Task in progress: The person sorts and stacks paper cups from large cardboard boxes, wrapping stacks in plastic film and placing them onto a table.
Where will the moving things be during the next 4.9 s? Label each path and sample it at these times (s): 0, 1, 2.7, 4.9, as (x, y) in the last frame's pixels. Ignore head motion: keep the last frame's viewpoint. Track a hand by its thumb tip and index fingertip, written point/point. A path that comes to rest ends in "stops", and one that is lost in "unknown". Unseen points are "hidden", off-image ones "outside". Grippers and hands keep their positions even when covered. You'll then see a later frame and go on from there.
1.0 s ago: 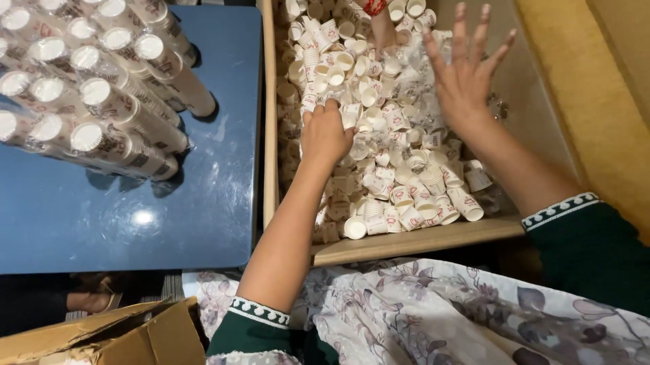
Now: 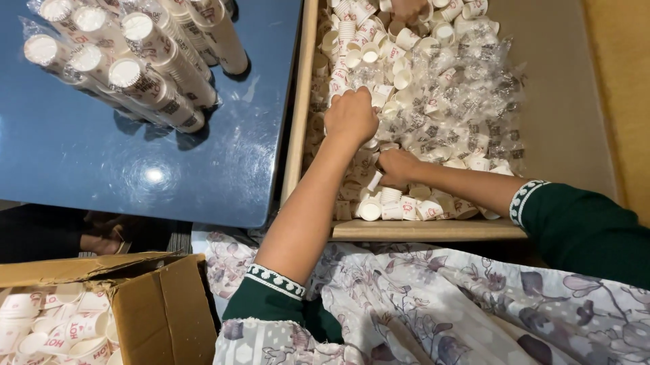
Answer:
left hand: (374, 112)/(364, 101) (390, 112)/(375, 106) (395, 87)/(382, 93) (402, 87)/(385, 92)
right hand: (386, 177)/(390, 169) (379, 189)/(364, 168) unknown

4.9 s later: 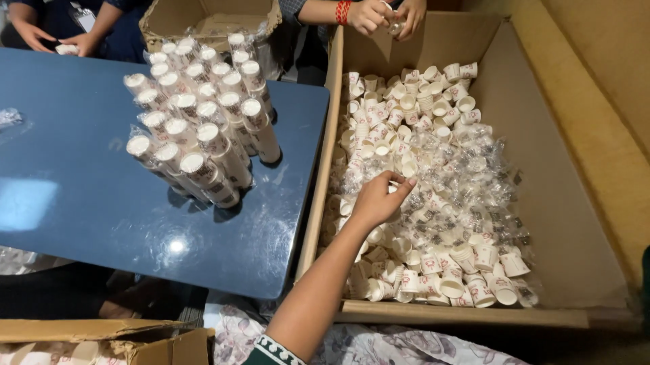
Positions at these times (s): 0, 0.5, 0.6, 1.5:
left hand: (416, 181)/(402, 184) (414, 181)/(401, 183) (412, 180)/(401, 182) (387, 166)/(372, 164)

